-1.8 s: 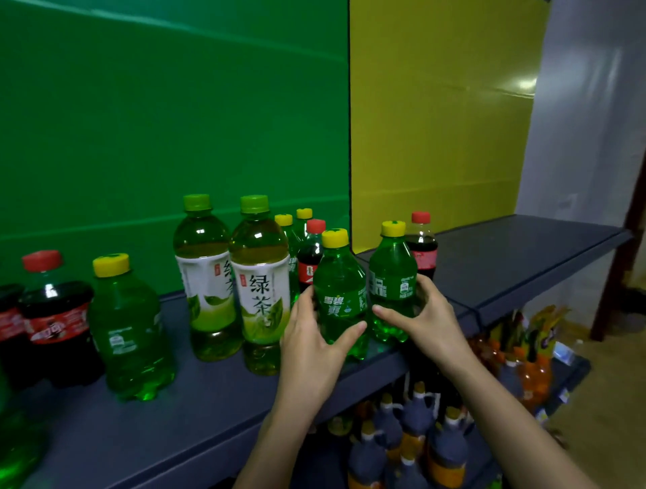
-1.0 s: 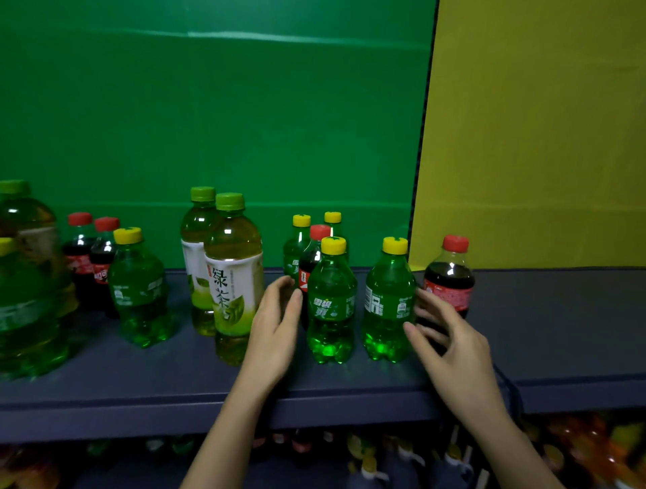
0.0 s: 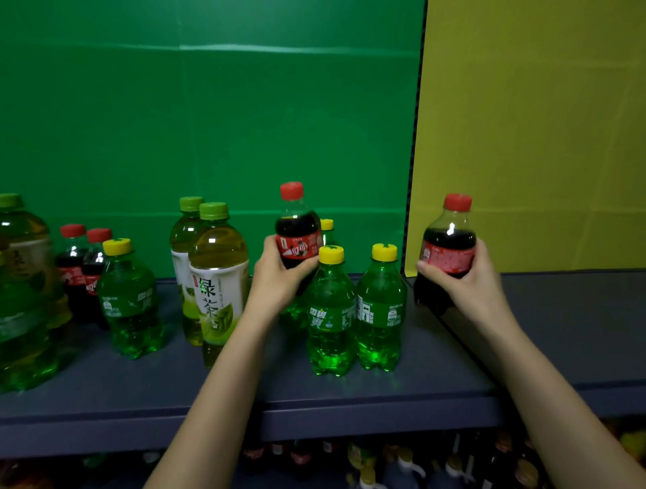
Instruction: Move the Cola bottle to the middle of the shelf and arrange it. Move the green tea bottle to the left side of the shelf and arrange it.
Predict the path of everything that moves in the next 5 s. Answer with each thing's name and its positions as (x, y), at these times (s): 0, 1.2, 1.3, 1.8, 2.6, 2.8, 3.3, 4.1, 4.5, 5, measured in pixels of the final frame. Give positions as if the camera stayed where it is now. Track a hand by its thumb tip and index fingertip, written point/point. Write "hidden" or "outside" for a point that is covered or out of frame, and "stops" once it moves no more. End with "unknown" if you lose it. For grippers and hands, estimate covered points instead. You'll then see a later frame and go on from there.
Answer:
small cola bottle: (298, 240) outside outside outside outside stops
small cola bottle: (446, 255) (60, 261) (27, 281) (33, 330) (12, 316) (12, 316) (12, 316) (12, 316) (12, 316) hidden
green tea bottle: (188, 270) (188, 270) (188, 270) (188, 270) (188, 270) (188, 270) (200, 267) (70, 290) outside hidden
green tea bottle: (219, 285) (219, 285) (219, 285) (219, 285) (219, 285) (219, 285) (237, 292) (171, 286) outside hidden
left hand: (317, 259)/(293, 238) outside outside outside outside (39, 343)/(46, 338) (207, 293)/(189, 272) (109, 324)/(80, 287) outside unknown
right hand: (416, 265)/(445, 232) (13, 292)/(81, 238) outside/(58, 251) (1, 349)/(72, 300) (71, 312)/(118, 284) (192, 300)/(257, 271) (204, 326)/(242, 303) (131, 343)/(170, 301) outside unknown

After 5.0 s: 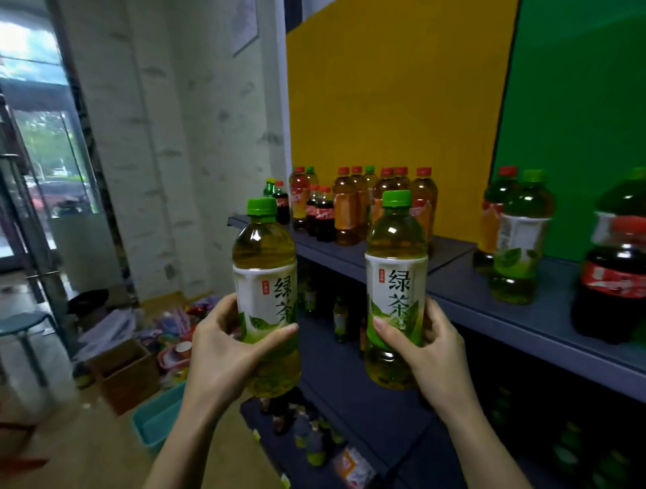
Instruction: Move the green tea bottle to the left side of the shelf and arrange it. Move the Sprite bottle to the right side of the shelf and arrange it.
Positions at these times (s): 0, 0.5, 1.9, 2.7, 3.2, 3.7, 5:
green tea bottle: (266, 297) (191, 256) (232, 192) (237, 186) stops
green tea bottle: (396, 290) (267, 251) (235, 188) (229, 182) stops
small Sprite bottle: (268, 194) (268, 194) (268, 194) (268, 194) (268, 191) (256, 195) (220, 184)
small Sprite bottle: hidden (273, 197) (273, 197) (273, 197) (274, 198) (274, 199) (247, 200)
left hand: (304, 334)/(274, 296) (214, 280)/(204, 259) (240, 205)/(238, 196) (245, 185)/(253, 191) (266, 200)/(264, 200) (256, 204)/(260, 195) (208, 195)/(231, 186)
right hand: (378, 330)/(389, 299) (260, 278)/(279, 262) (244, 203)/(256, 198) (249, 192)/(263, 193) (264, 203)/(280, 194) (265, 206)/(276, 196) (236, 206)/(254, 197)

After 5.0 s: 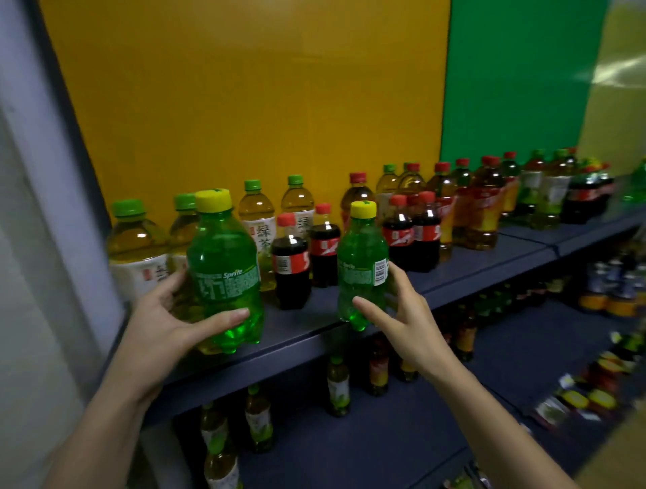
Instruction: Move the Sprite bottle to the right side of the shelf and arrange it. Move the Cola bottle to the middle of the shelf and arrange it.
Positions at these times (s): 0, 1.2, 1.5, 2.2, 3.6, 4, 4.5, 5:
small Sprite bottle: (225, 272) outside outside outside (592, 185) stops
small Sprite bottle: (362, 266) outside outside outside (620, 178) (617, 174) stops
small Sprite bottle: hidden (602, 179) (602, 179) (602, 179) (602, 179) (602, 179) (602, 179) (583, 186)
left hand: (241, 340)/(233, 269) outside outside outside (607, 191)/(587, 186) (623, 190)/(617, 187) (604, 196)/(595, 187) (586, 201)/(569, 188)
right hand: (355, 297)/(369, 251) outside outside outside (615, 189)/(610, 178) (635, 195)/(625, 181) (609, 187)/(598, 175) (585, 195)/(575, 183)

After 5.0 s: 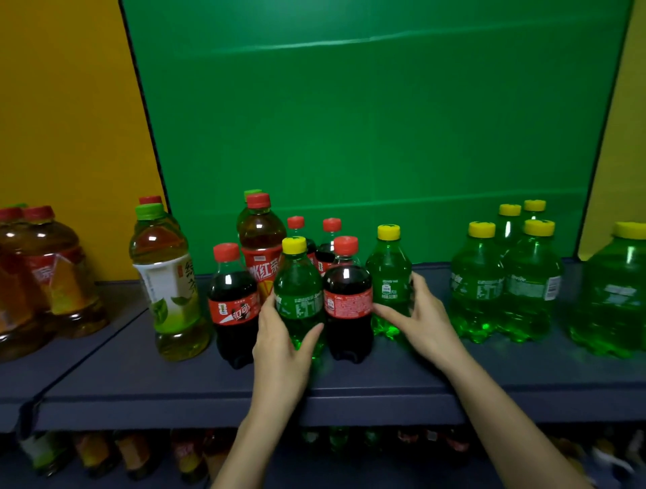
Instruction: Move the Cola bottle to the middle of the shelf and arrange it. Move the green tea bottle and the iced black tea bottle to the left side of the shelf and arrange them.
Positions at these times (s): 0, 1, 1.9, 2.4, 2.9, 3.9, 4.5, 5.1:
small Sprite bottle: (299, 300) (503, 306) (489, 290) (489, 290) (489, 290) hidden hidden hidden
small Sprite bottle: (389, 283) (584, 307) (561, 288) hidden hidden hidden hidden hidden
green tea bottle: (168, 283) (168, 283) (168, 283) (168, 283) (165, 284) (67, 223) outside outside
iced black tea bottle: (262, 257) (262, 257) (262, 257) (262, 257) (266, 260) (258, 153) (77, 276) outside
left hand: (322, 325)/(283, 287) (545, 339)/(480, 292) (437, 337)/(427, 330) (187, 287)/(188, 286) (190, 286)/(153, 254) (107, 236)/(83, 207) outside outside
right hand: (370, 308)/(392, 272) (557, 342)/(592, 287) (555, 337)/(571, 301) (297, 288)/(290, 265) (242, 264)/(268, 237) (223, 148)/(245, 139) (15, 273)/(57, 250) outside

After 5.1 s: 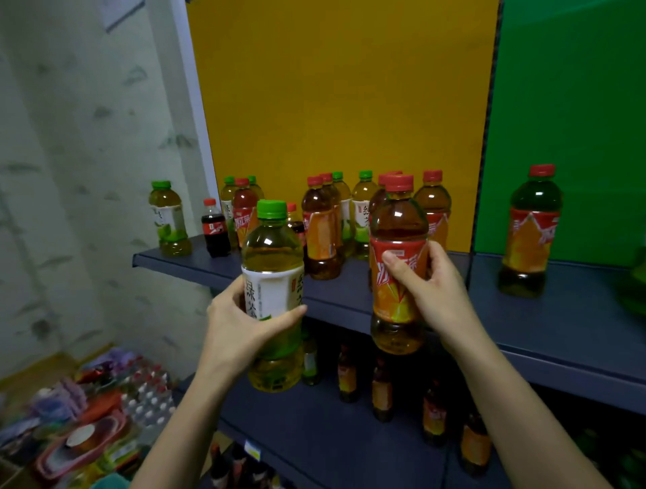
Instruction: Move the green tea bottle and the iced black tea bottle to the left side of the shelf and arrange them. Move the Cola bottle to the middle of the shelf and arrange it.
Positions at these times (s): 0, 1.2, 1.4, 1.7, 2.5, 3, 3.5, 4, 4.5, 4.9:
green tea bottle: (274, 296) (191, 249) (172, 242) (176, 227) (201, 219) (201, 219) (201, 219) (201, 219) (201, 219) hidden
iced black tea bottle: (399, 265) (346, 237) stops
small cola bottle: (214, 228) (214, 228) (214, 228) (214, 228) (214, 228) (215, 224) (223, 228) (198, 236) (219, 241) (329, 288)
small cola bottle: hidden (237, 225) (237, 225) (237, 225) (237, 225) (241, 225) (245, 227) (219, 236) (246, 250) (383, 347)
left hand: (306, 314)/(285, 281) (202, 254)/(199, 239) (180, 246)/(179, 233) (185, 231)/(177, 218) (205, 222)/(188, 207) (220, 234)/(206, 210) (226, 236)/(215, 216) (199, 246)/(195, 225) (208, 259)/(223, 231) (316, 323)/(334, 268)
right hand: (386, 254)/(395, 236) (306, 241)/(335, 220) (260, 246)/(270, 241) (233, 253)/(226, 247) (217, 242)/(233, 222) (229, 236)/(251, 217) (234, 237)/(256, 221) (204, 245)/(229, 227) (227, 263)/(260, 237) (342, 364)/(414, 340)

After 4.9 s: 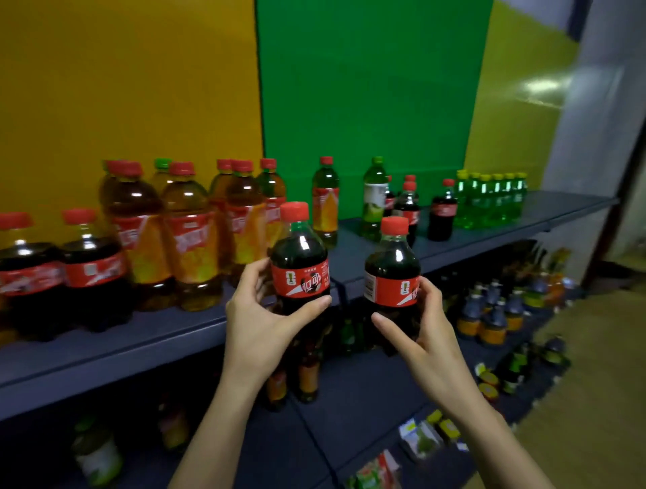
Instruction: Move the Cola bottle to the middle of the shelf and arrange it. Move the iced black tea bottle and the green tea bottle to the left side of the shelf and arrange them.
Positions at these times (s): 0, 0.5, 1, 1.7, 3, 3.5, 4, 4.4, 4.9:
small cola bottle: (300, 274) (434, 251) (432, 218) (415, 212) stops
small cola bottle: (392, 285) (504, 254) (466, 217) (435, 213) (444, 205) stops
iced black tea bottle: (325, 203) (325, 203) (325, 203) (325, 203) (319, 203) (317, 204) (313, 205) (318, 207) (350, 204)
green tea bottle: (376, 198) (376, 198) (376, 198) (376, 198) (376, 198) (376, 198) (353, 195) (353, 204) (383, 201)
left hand: (332, 304)/(289, 255) (456, 270)/(428, 238) (450, 229)/(427, 208) (430, 219)/(405, 203) (340, 213)/(306, 197) (337, 213)/(312, 201) (332, 213)/(302, 202) (337, 216)/(311, 205) (376, 214)/(334, 201)
right hand: (374, 318)/(405, 269) (490, 273)/(515, 243) (458, 229)/(472, 206) (432, 225)/(440, 210) (361, 221)/(376, 200) (357, 213)/(378, 197) (344, 213)/(358, 204) (343, 226)/(347, 215) (370, 228)/(370, 212)

